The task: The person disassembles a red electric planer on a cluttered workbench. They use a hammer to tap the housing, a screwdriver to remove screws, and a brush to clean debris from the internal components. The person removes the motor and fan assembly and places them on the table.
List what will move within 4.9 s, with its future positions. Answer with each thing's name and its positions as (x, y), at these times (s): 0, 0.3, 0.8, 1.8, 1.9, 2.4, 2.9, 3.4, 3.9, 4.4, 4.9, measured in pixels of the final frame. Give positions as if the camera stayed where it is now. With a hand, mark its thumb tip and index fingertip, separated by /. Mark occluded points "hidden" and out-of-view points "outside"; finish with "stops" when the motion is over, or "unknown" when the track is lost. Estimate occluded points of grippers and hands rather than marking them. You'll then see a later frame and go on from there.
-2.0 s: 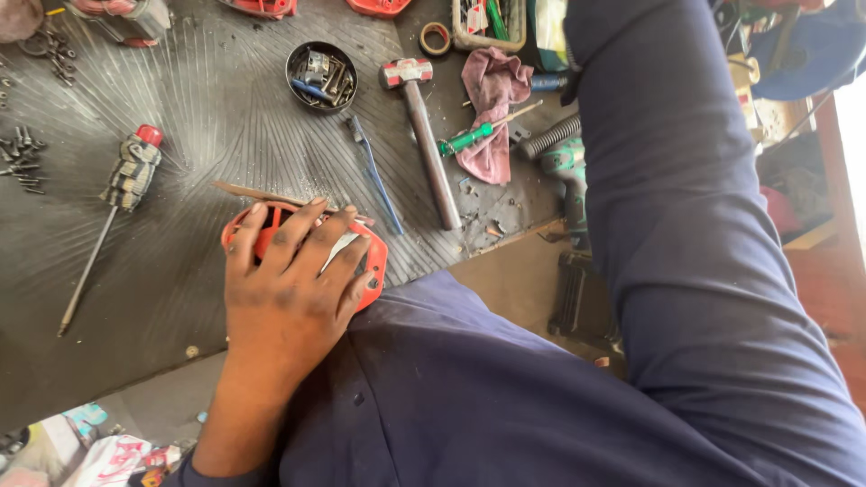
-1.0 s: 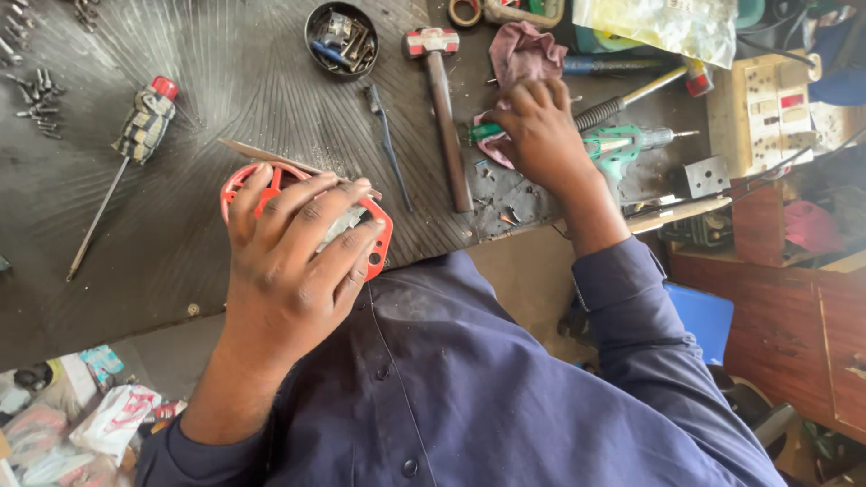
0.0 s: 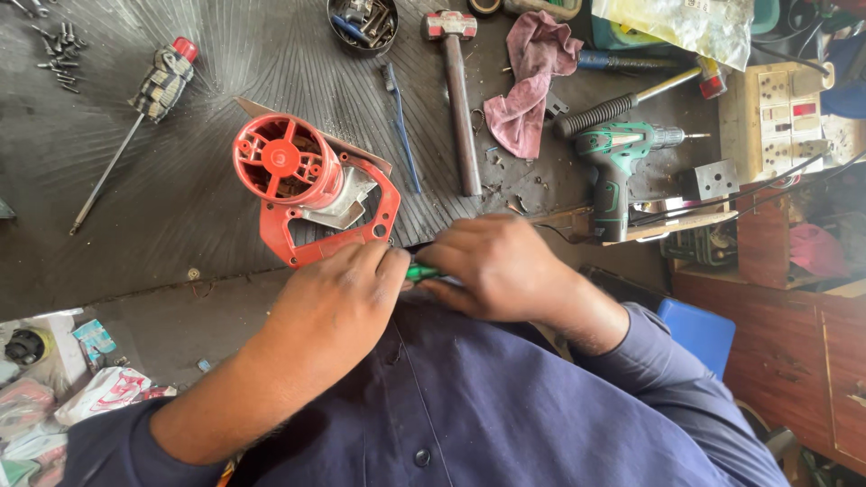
green-handled screwdriver: (421, 272) (404, 314) (444, 267) (422, 258) (431, 264) (440, 248) (430, 260) (430, 243) (442, 234) (426, 231) (444, 237)
reversible steel screwdriver shaft: (375, 183) (316, 208) (203, 256) (318, 240) (323, 237) (366, 239) (363, 250) (378, 215) (380, 207) (371, 201) (374, 202)
left hand: (398, 285)/(386, 276) (379, 327)/(363, 314) (258, 269)/(231, 258) (362, 248)/(347, 242) (386, 248)/(375, 231) (350, 235)/(355, 224) (369, 244)/(371, 243) (383, 212)/(394, 211) (383, 202)/(402, 201) (379, 199)/(396, 202) (390, 203)/(395, 202)
right hand: (429, 292)/(431, 260) (419, 331)/(441, 310) (446, 283)/(436, 260) (426, 273)/(419, 240) (425, 276)/(416, 258) (432, 266)/(420, 236) (416, 281)/(409, 261) (429, 253)/(432, 240) (433, 243)/(440, 223) (415, 248)/(431, 216) (439, 247)/(435, 227)

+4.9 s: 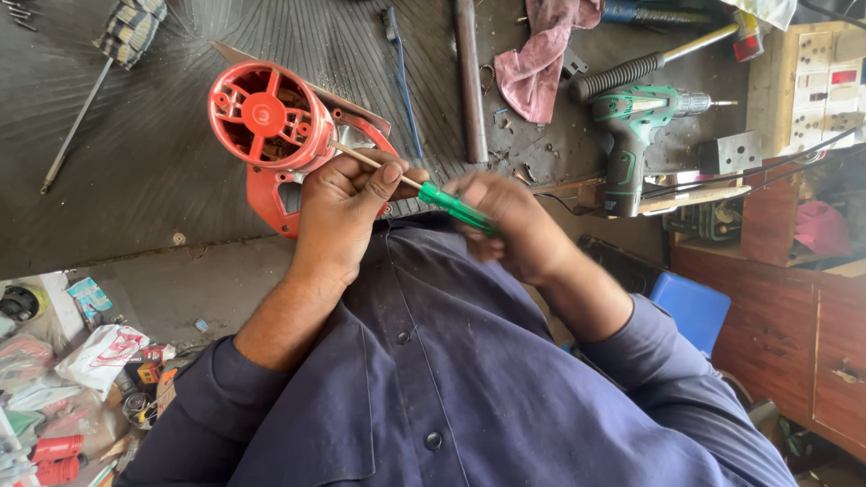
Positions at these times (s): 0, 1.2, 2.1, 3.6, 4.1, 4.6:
green-handled screwdriver: (452, 207) (462, 200) (447, 185) (456, 186) (434, 191) (465, 113)
reversible steel screwdriver shaft: (376, 165) (380, 161) (379, 158) (389, 160) (391, 155) (395, 118)
left hand: (394, 167)/(400, 166) (387, 162)/(389, 148) (377, 162)/(387, 135) (373, 202)/(377, 186) (284, 134)/(282, 135) (247, 133)/(243, 136)
right hand: (448, 220)/(444, 196) (460, 228)/(455, 186) (472, 205)/(468, 186) (442, 196)/(445, 163) (430, 200)/(439, 177) (446, 133)/(455, 106)

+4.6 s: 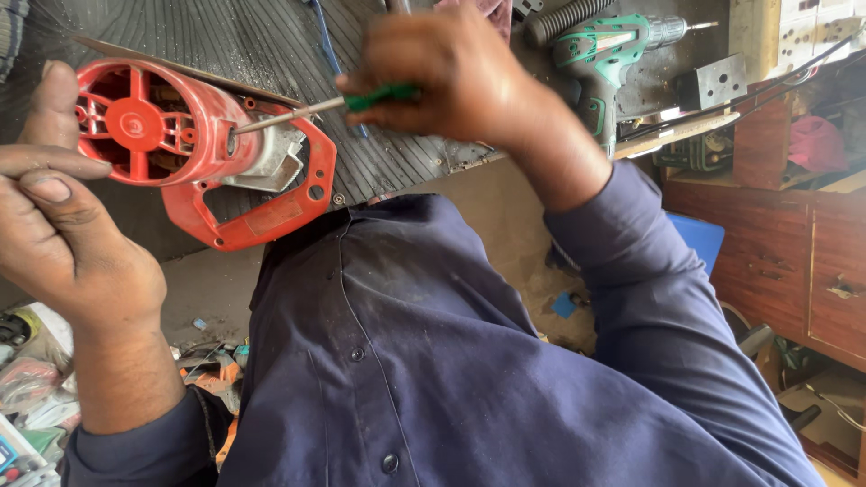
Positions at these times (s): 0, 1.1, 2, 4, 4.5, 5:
green-handled screwdriver: (376, 96) (352, 157) (362, 147) hidden hidden outside
reversible steel screwdriver shaft: (290, 116) (287, 143) (348, 89) hidden hidden outside
left hand: (51, 185)/(79, 176) (41, 165)/(73, 159) (41, 161)/(81, 157) unknown
right hand: (360, 123)/(362, 90) (369, 172)/(351, 152) (325, 174)/(321, 118) outside unknown

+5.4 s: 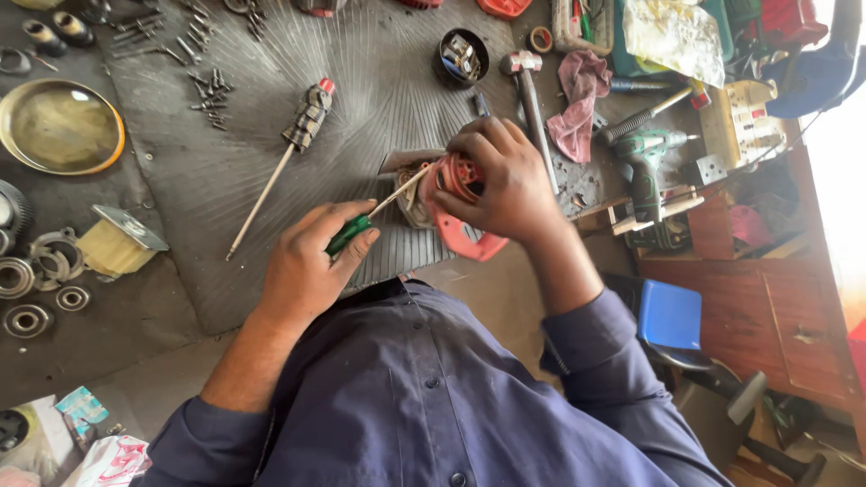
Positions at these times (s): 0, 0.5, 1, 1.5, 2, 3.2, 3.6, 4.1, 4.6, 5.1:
red plastic motor housing: (460, 196) (462, 197) (459, 200) (464, 199) (475, 201) stops
green-handled screwdriver: (349, 233) (348, 237) (345, 228) (359, 247) (380, 222) (379, 225) (375, 219) (372, 215) stops
reversible steel screwdriver shaft: (399, 191) (407, 216) (414, 213) (424, 212) (437, 207) (440, 205) (440, 203) stops
left hand: (377, 234)/(366, 203) (356, 245)/(376, 221) (356, 243)/(384, 224) (401, 242)/(384, 230) (413, 229)/(386, 225) (417, 234)/(383, 222) (419, 237)/(383, 214) (411, 227)/(380, 207) (418, 231)/(380, 213) (410, 226)/(378, 209)
right hand: (434, 192)/(453, 140) (433, 205)/(447, 162) (437, 206)/(454, 167) (456, 206)/(464, 170) (465, 199)/(470, 181) stops

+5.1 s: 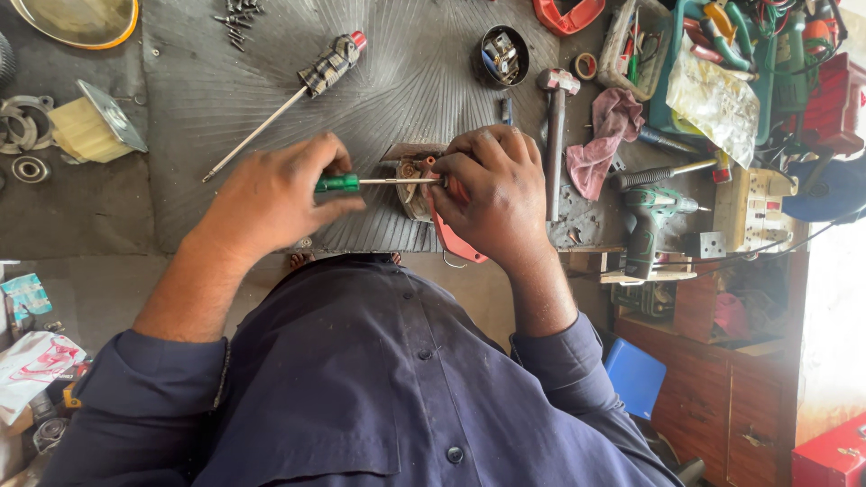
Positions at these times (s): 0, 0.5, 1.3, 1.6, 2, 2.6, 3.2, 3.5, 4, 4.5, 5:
red plastic motor housing: (453, 200) (455, 201) (458, 195) (465, 195) (463, 197) (453, 197) (466, 193) stops
green-handled screwdriver: (337, 183) (340, 186) (342, 163) (297, 154) (297, 154) (297, 154) (297, 154) (297, 154) (297, 154) (294, 155) (290, 156)
reversible steel screwdriver shaft: (398, 180) (400, 182) (374, 158) (324, 147) (324, 147) (324, 147) hidden hidden hidden (368, 156) (329, 131)
metal rotor, fan and base plate assembly: (411, 180) (411, 180) (411, 180) (411, 180) (411, 180) (411, 180) (411, 180) (411, 180) (435, 158) (408, 177) (408, 177)
small carbon brush with spring: hidden hidden hidden (427, 174) (416, 169) (396, 173) (405, 149) (531, 52) hidden hidden hidden
left hand: (362, 198)/(337, 172) (367, 207)/(338, 171) (370, 161)/(361, 142) (426, 190)/(422, 169) (414, 176)/(400, 167) (390, 175)/(378, 160) (396, 147)/(384, 142) (426, 106)/(427, 89) (419, 126)/(420, 115) (393, 150)/(404, 131) (341, 144)/(336, 120)
right hand: (434, 187)/(440, 169) (436, 188)/(442, 170) (445, 167)/(461, 156) (456, 156)/(469, 143) (443, 154)/(461, 142) (422, 156)/(448, 144) (405, 180)/(428, 157) (525, 54)/(538, 34) (572, 45)/(568, 52) (525, 181)/(539, 156) (523, 188)/(540, 178)

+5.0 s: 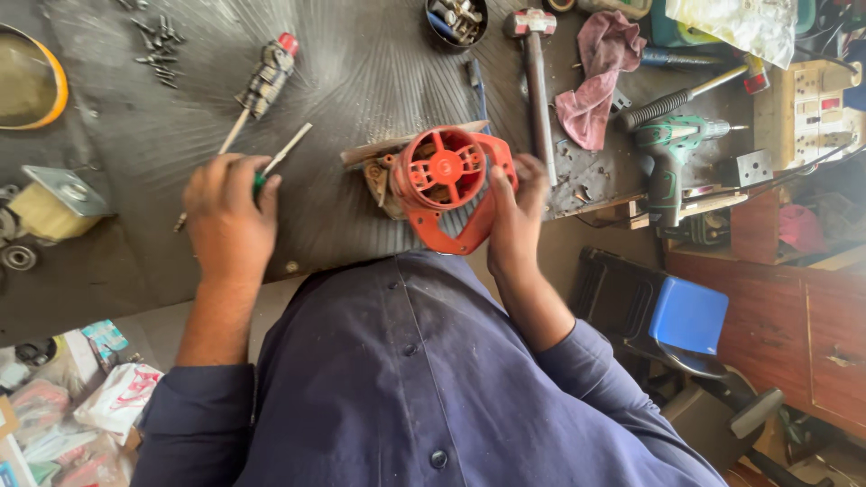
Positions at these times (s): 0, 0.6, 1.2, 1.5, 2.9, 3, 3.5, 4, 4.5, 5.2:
red plastic motor housing: (449, 179) (426, 165) (588, 185) (571, 235) (585, 212) (588, 207) (575, 212) (663, 101) (665, 56) (624, 54)
green-handled screwdriver: (258, 181) (233, 201) stops
metal rotor, fan and base plate assembly: (384, 173) (376, 181) (410, 178) (411, 174) (411, 174) (416, 168) (373, 85) (381, 103) (401, 159) (397, 160)
left hand: (283, 171)/(266, 149) (356, 150)/(375, 124) (344, 162)/(352, 135) (326, 188)/(322, 158) (502, 201)/(453, 135) (494, 190)/(459, 134) (455, 110)/(433, 74) (446, 104)/(419, 64) (440, 177)/(443, 117) (420, 160)/(409, 134)
right hand: (500, 167)/(522, 147) (368, 186)/(443, 130) (643, 224)/(614, 103) (656, 237)/(586, 167) (607, 188)/(544, 184) (611, 179)/(547, 175) (606, 157)/(529, 163) (712, 82)/(632, 64) outside (433, 198)/(449, 153)

